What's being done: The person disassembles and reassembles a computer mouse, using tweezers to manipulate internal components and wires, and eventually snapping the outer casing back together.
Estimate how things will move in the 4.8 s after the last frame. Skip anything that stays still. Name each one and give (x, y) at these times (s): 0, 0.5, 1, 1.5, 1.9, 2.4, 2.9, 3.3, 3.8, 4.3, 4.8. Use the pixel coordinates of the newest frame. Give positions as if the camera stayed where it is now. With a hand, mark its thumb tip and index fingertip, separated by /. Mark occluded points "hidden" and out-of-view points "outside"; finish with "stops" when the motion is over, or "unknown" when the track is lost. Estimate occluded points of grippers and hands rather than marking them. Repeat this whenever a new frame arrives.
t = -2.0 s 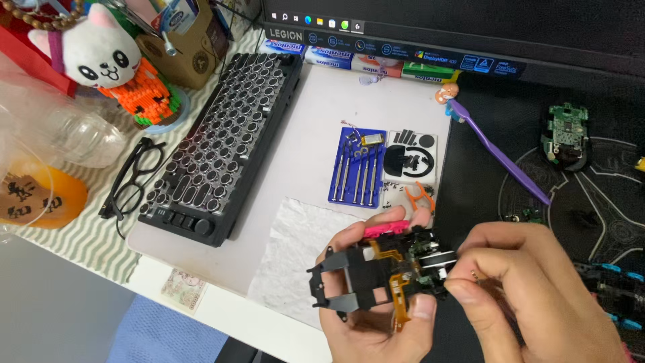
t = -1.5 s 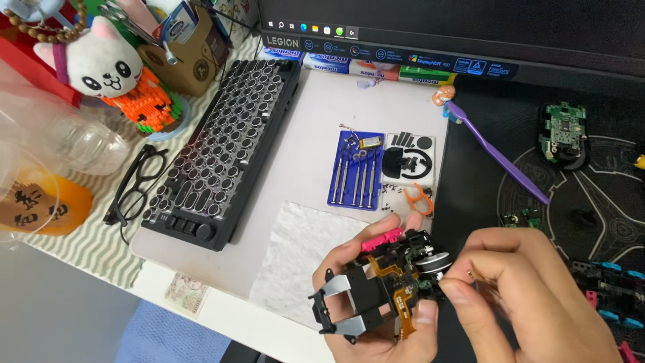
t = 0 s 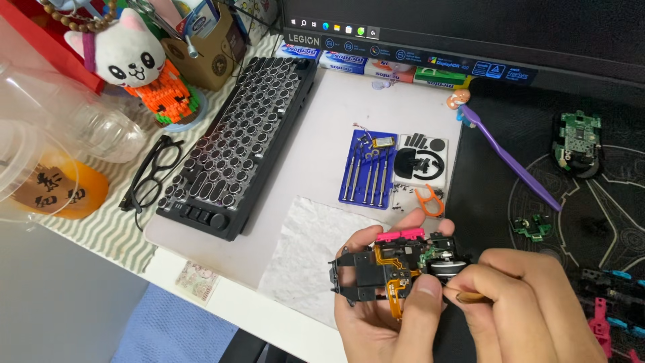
black mouse inner chassis with scroll wheel and orange ribbon cable: (395, 268) (389, 268) (378, 269) (380, 271) (385, 272) (387, 272) (379, 281) (377, 289) (378, 292) (377, 275) (376, 268)
gold metal tweezers: (469, 296) (472, 325) (475, 353) (480, 339) (487, 335) (481, 341) (481, 345) (490, 319) (499, 292) (508, 267) (569, 277)
left hand: (433, 278)/(384, 237) (425, 275)/(374, 235) (420, 272)/(366, 236) (416, 290)/(364, 238) (428, 298)/(372, 236) (431, 296)/(376, 239) (424, 300)/(372, 244) (417, 300)/(369, 254) (417, 300)/(367, 259) (416, 288)/(368, 245) (400, 283)/(348, 223)
right hand: (475, 284)/(449, 287) (470, 290)/(446, 283) (464, 290)/(440, 268) (473, 273)/(453, 275) (460, 280)/(449, 276) (481, 278)/(450, 273) (472, 273)/(446, 270) (462, 281)/(451, 278) (447, 287)/(430, 266) (451, 271)/(448, 265) (571, 244)/(529, 227)

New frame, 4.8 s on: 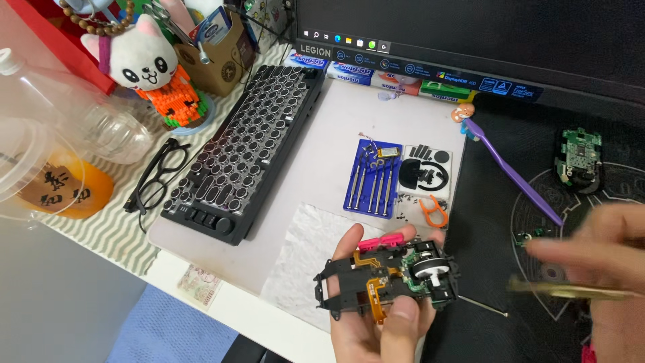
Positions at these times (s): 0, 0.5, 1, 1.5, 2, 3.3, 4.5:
black mouse inner chassis with scroll wheel and orange ribbon cable: (386, 277) (381, 282) (382, 285) (380, 292) (380, 293) (381, 304) (380, 303)
gold metal tweezers: (574, 291) (469, 321) (466, 320) (463, 320) (467, 321) (473, 335) (469, 330)
left hand: (410, 292)/(358, 232) (412, 299)/(350, 236) (416, 299)/(354, 238) (419, 307)/(350, 243) (416, 311)/(345, 243) (428, 300)/(352, 236) (423, 316)/(348, 246)
right hand: (577, 258)/(535, 241) outside/(471, 328) (491, 360)/(465, 321) outside/(463, 322) (490, 355)/(468, 318) (452, 282)/(437, 237) (488, 331)/(469, 303)

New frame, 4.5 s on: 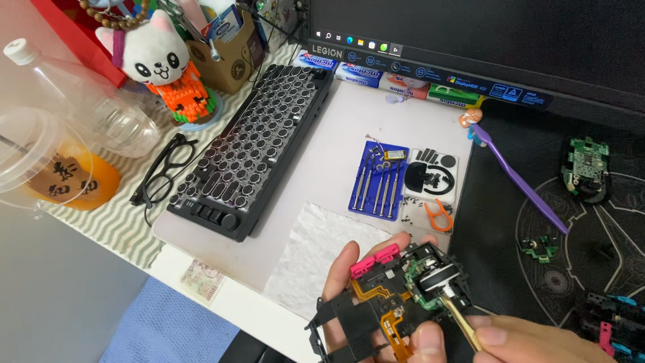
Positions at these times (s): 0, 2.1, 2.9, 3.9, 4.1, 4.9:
black mouse inner chassis with scroll wheel and orange ribbon cable: (388, 302) (384, 307) (386, 301) (391, 283) (396, 289) (382, 241)
gold metal tweezers: (472, 335) (528, 328) (526, 324) (572, 324) (575, 342) (478, 296)
left hand: (433, 317)/(357, 245) (430, 319)/(353, 249) (431, 312)/(355, 242) (403, 302)/(380, 234) (411, 312)/(386, 240) (394, 262)/(368, 193)
right hand: (492, 336)/(472, 308) (579, 346)/(520, 316) outside/(526, 321) (590, 329)/(527, 307) (557, 324)/(507, 312) (463, 289)/(459, 265)

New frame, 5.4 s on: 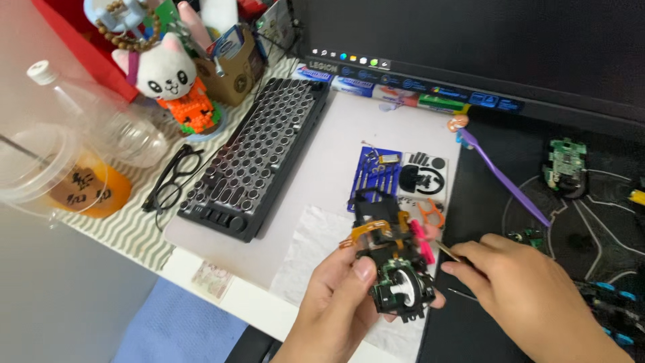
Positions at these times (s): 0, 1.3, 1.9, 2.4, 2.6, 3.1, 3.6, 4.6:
black mouse inner chassis with scroll wheel and orange ribbon cable: (391, 252) (404, 272) (406, 277) (406, 277) (405, 276) (403, 284) (397, 288) (394, 272)
gold metal tweezers: (453, 256) (529, 297) (508, 301) (494, 307) (494, 307) (478, 331) (459, 353) (521, 320)
left hand: (373, 258)/(413, 232) (390, 278)/(416, 243) (398, 279)/(390, 264) (392, 278)/(393, 258) (394, 277)/(399, 258) (389, 292)/(389, 262) (384, 313)/(395, 259) (375, 277)/(415, 242)
right hand: (449, 270)/(448, 257) (577, 300)/(502, 272) (513, 298)/(453, 288) (531, 312)/(503, 302) (505, 302)/(480, 318) (512, 354)/(466, 319) outside/(450, 323) (551, 343)/(498, 292)

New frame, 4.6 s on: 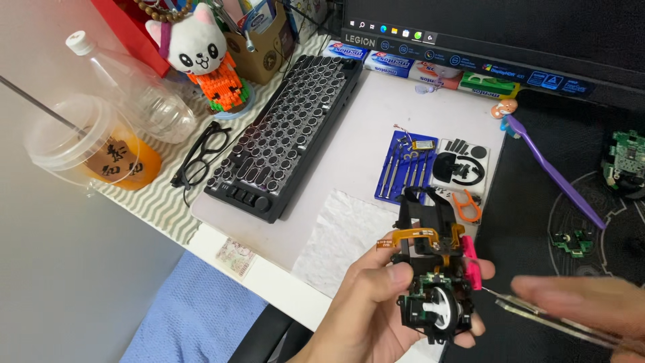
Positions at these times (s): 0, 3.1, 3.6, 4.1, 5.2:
black mouse inner chassis with scroll wheel and orange ribbon cable: (433, 264) (418, 264) (418, 262) (417, 261) (422, 288)
gold metal tweezers: (569, 327) (493, 347) (497, 344) (513, 340) (485, 338)
left hand: (414, 268)/(457, 234) (424, 299)/(409, 209) (425, 296)/(408, 211) (427, 291)/(410, 220) (462, 326)/(390, 262)
right hand: (606, 356)/(544, 294) (518, 360)/(500, 329) (523, 359)/(502, 323) outside/(506, 306) outside/(497, 327)

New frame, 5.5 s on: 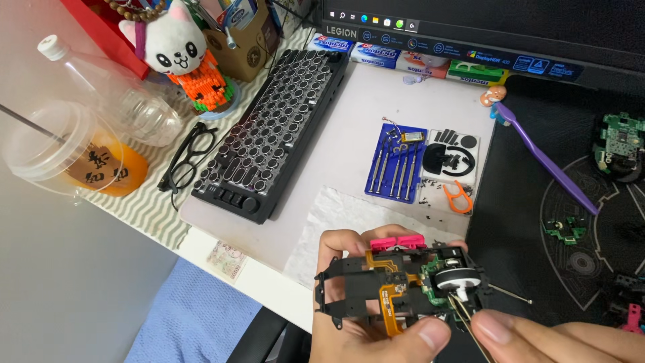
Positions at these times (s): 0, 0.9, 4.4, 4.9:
black mouse inner chassis with scroll wheel and orange ribbon cable: (400, 287) (394, 296) (412, 295) (408, 296)
left hand: (439, 325)/(368, 260) (441, 326)/(364, 268) (437, 326)/(391, 286) (436, 327)/(383, 284)

